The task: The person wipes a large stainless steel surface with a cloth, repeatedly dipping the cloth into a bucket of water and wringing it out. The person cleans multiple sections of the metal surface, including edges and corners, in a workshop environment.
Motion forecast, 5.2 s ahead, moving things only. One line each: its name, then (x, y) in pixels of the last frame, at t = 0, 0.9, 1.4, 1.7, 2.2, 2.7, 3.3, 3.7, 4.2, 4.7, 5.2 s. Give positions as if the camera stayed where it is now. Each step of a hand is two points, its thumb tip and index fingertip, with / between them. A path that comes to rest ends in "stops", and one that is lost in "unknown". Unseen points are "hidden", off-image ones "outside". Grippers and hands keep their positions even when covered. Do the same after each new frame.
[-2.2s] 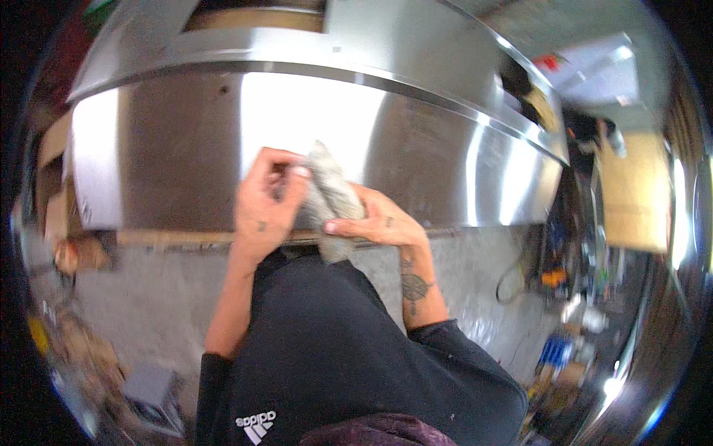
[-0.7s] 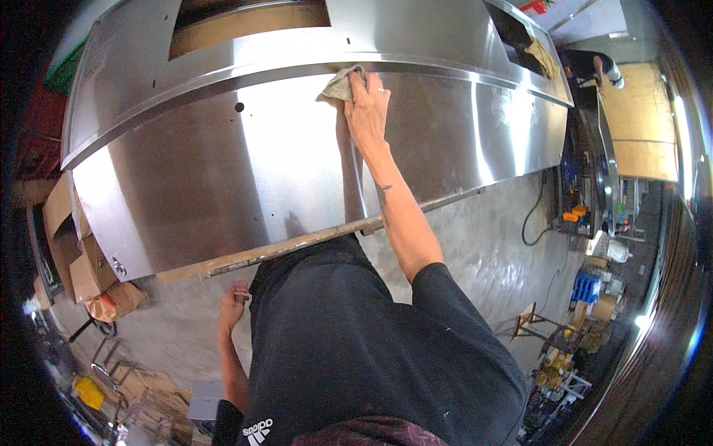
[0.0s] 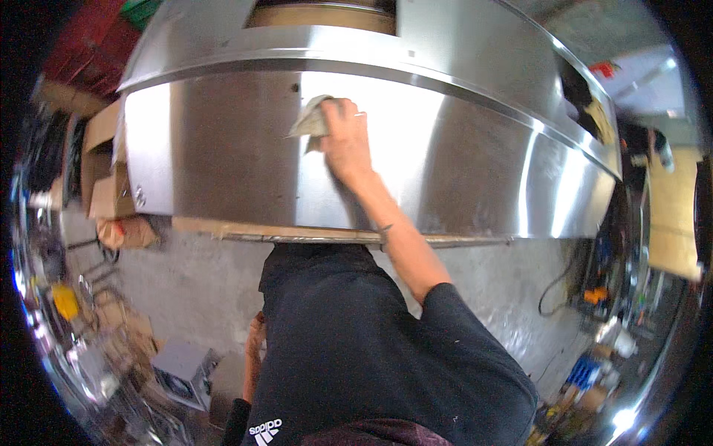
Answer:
small grey cloth: (313, 118) (312, 100) (245, 116) (225, 95) (224, 93) (219, 96) (173, 92) (152, 103) (112, 161) (125, 224) (101, 146)
left hand: (268, 317)/(268, 314) (228, 298)/(232, 294) (226, 297)/(230, 292) (227, 302)/(234, 298) (215, 304)/(222, 301) (199, 296)/(209, 289) (201, 292)/(207, 287) (219, 311)/(224, 307) (171, 277)/(173, 274) (122, 229)/(121, 212) (98, 144)/(107, 132)
right hand: (326, 130)/(324, 103) (323, 115)/(323, 89) (258, 125)/(254, 100) (236, 105)/(227, 84) (229, 96)/(224, 81) (226, 103)/(222, 80) (183, 102)/(174, 82) (157, 105)/(150, 94) (125, 162)/(115, 150) (104, 209)/(105, 198) (162, 35)/(171, 28)

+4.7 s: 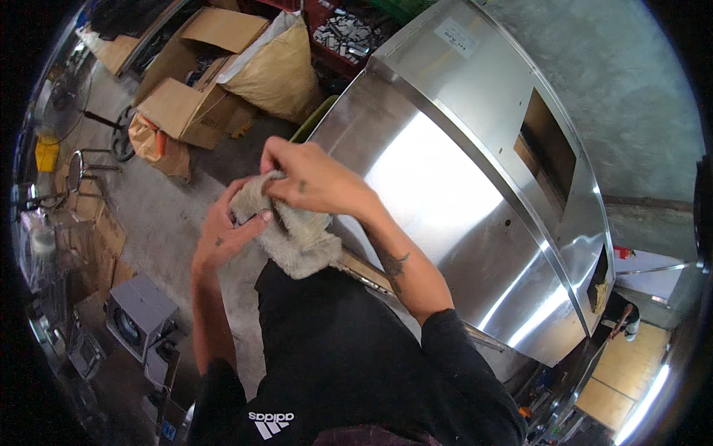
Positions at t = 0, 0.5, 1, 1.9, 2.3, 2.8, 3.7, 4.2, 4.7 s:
small grey cloth: (285, 223) (307, 113) (416, 89) (414, 109) (422, 88) (290, 147) (336, 220) (359, 254) (431, 337)
left hand: (269, 222)/(260, 186) (281, 75)/(295, 69) (381, 76)/(387, 68) (373, 93)/(387, 80) (372, 79)/(380, 66) (285, 140)/(285, 135) (296, 251)/(288, 246) (400, 300)/(388, 290) (463, 367)/(456, 360)
right hand: (266, 185)/(274, 169) (466, 68)/(470, 67) (472, 84)/(484, 91) (469, 88)/(485, 88) (472, 85)/(487, 86) (476, 87)/(488, 86) (378, 380)/(377, 376) (363, 379)/(357, 378) (385, 393)/(379, 390)

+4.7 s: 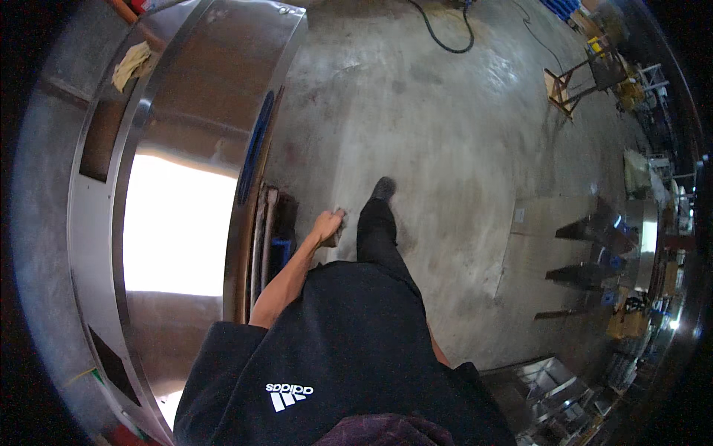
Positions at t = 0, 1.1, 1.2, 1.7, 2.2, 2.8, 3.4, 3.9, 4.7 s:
small grey cloth: (336, 227) (312, 44) (286, 50) (229, 82) (229, 82) (233, 102) (246, 75) (230, 57) (224, 67)
left hand: (340, 215)/(336, 223) (307, 19)/(300, 22) (288, 21)/(280, 25) (288, 33)/(286, 46) (308, 7)/(312, 14) (253, 92)/(248, 95) (257, 78)/(252, 81) (242, 59)/(238, 62) (282, 36)/(279, 41)
right hand: (412, 297)/(409, 303) (412, 46)/(413, 53) (404, 39)/(405, 45) (326, 2)/(334, 5) outside (281, 44)/(279, 46) (269, 58)/(265, 63) (226, 57)/(229, 66) (210, 72)/(217, 75)

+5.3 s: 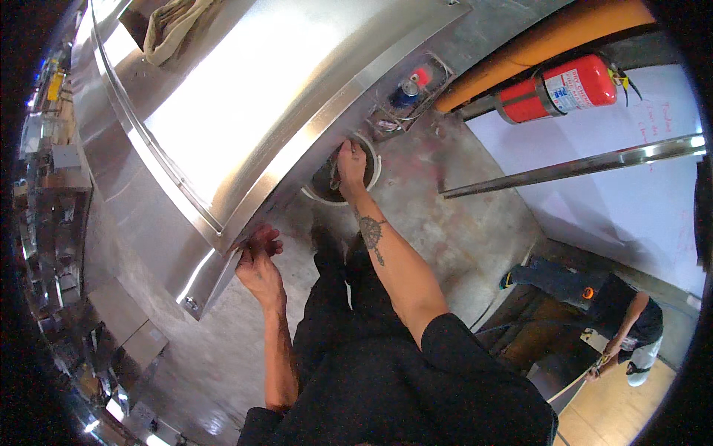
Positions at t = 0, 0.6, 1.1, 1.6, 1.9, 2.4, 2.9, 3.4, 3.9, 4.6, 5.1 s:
small grey cloth: (338, 173) (347, 152) (358, 159) (346, 175) (347, 172) (341, 186) (350, 174) (356, 171) (371, 165) (394, 116) (424, 26)
left hand: (255, 234)/(267, 228) (247, 224)/(260, 225) (302, 349)/(309, 355) (272, 311)/(275, 314) (285, 260)/(284, 258) (286, 247)/(285, 246) (282, 277)/(281, 276) (258, 328)/(262, 332) (245, 319)/(251, 325) (221, 304)/(226, 309) (230, 311)/(234, 315)
right hand: (347, 141)/(346, 142) (349, 127)/(347, 133) (357, 128)/(355, 130) (353, 165)/(358, 157) (347, 174)/(349, 162) (336, 186)/(337, 179) (350, 169)/(352, 163) (357, 160)/(358, 159) (366, 150)/(368, 151) (393, 126)/(411, 111) (419, 19)/(432, 18)

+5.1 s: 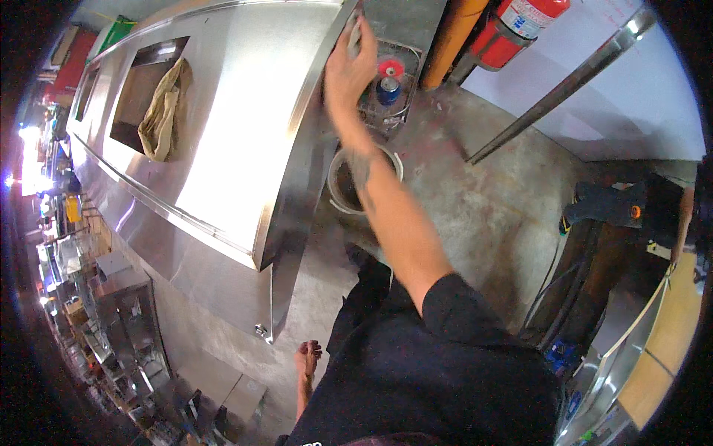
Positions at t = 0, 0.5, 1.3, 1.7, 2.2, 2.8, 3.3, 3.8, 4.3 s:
small grey cloth: (354, 37) (365, 71) (315, 145) (347, 56) (331, 113) (323, 170) (320, 201) (288, 275) hidden
left hand: (310, 339)/(316, 342) (322, 341)/(329, 343) (341, 355)/(345, 357) (348, 368)/(351, 369) (309, 366)/(316, 367) (312, 385)/(319, 386) (323, 391)/(331, 389) (342, 395)/(346, 395) (348, 418)/(352, 418)
right hand: (340, 40)/(353, 30) (355, 73)/(362, 68) (314, 133)/(326, 118) (340, 59)/(351, 47) (319, 119)/(330, 94) (356, 83)/(360, 78) (319, 184)/(321, 175) (285, 279)/(296, 255) (309, 228)/(312, 208)

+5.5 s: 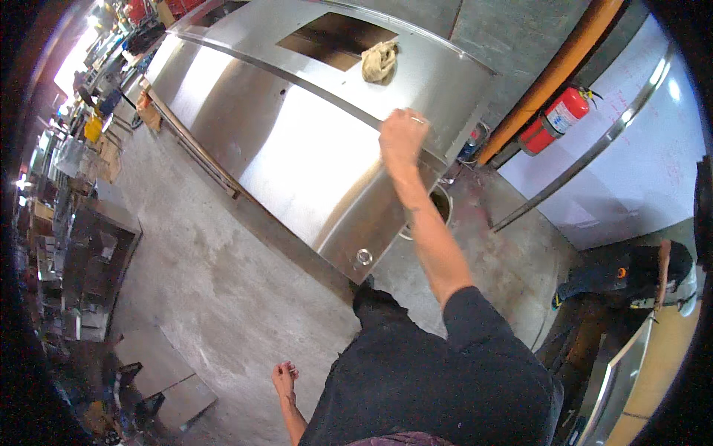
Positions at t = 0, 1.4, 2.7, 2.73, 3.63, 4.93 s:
small grey cloth: hidden (338, 78) hidden hidden hidden (471, 63)
tan cloth: (379, 61) (296, 17) (277, 33) (278, 33) (282, 33) (289, 31)
left hand: (282, 360)/(290, 362) (302, 29)/(296, 13) (275, 41)/(273, 29) (274, 42)/(272, 29) (279, 43)/(276, 30) (285, 40)/(284, 27)
right hand: (390, 120)/(395, 119) (342, 92)/(348, 84) (435, 46)/(441, 44) (448, 53)/(453, 54) (374, 26)/(372, 22) (463, 71)/(465, 69)

